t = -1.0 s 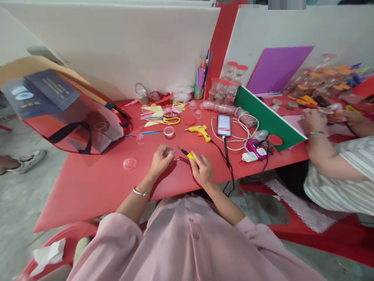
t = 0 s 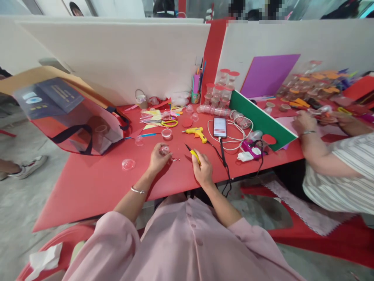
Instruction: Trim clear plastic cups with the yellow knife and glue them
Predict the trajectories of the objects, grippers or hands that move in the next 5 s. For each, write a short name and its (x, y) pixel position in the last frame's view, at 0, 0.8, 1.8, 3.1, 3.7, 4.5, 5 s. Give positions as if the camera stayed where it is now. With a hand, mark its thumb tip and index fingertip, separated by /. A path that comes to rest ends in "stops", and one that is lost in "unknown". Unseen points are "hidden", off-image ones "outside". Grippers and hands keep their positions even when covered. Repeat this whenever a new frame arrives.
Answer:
yellow utility knife: (193, 154) (190, 153) (183, 159) stops
right hand: (194, 157)/(194, 150) (191, 158)/(190, 149) (186, 164)/(185, 155) stops

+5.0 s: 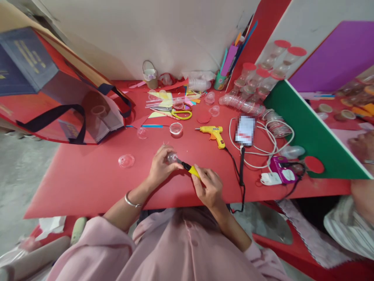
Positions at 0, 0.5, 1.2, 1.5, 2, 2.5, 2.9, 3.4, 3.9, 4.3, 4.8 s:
clear plastic dome cup: (172, 157) (173, 158) (173, 157) (172, 158) (171, 157) (173, 158) (173, 158) (173, 156) (167, 151) stops
yellow utility knife: (192, 169) (192, 170) (192, 170) (193, 169) (192, 170) (191, 171) (192, 171) (195, 157) (190, 154) (187, 157) (187, 158)
left hand: (184, 168)/(176, 154) (183, 168)/(176, 153) (183, 165)/(176, 158) (183, 163)/(176, 158) (183, 165)/(176, 156) (183, 167)/(177, 156) (182, 167)/(176, 154) (179, 161)/(175, 150) (180, 158)/(173, 145) (181, 161)/(174, 147) (180, 159)/(173, 149)
right hand: (196, 177)/(194, 165) (195, 176)/(194, 165) (195, 176)/(196, 165) (195, 175)/(197, 164) (194, 176)/(195, 165) (195, 176)/(195, 166) (195, 177)/(196, 165) (196, 162)/(195, 147) (191, 157)/(187, 146) (189, 160)/(182, 151) (188, 161)/(182, 151)

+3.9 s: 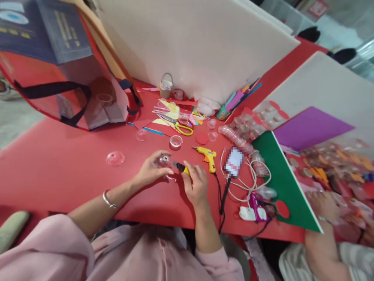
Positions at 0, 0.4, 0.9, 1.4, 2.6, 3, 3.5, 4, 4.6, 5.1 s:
right hand: (186, 173)/(185, 161) (182, 175)/(178, 164) stops

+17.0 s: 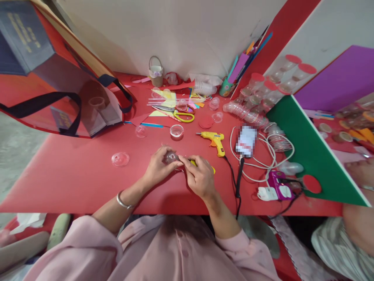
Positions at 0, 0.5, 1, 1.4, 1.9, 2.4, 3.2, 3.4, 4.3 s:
left hand: (183, 163)/(175, 153) (182, 159)/(179, 149) (177, 159)/(177, 147) (178, 158)/(177, 149) (180, 160)/(174, 148) (178, 158)/(172, 149) (178, 158)/(172, 152) (179, 158)/(172, 152) (181, 163)/(171, 149)

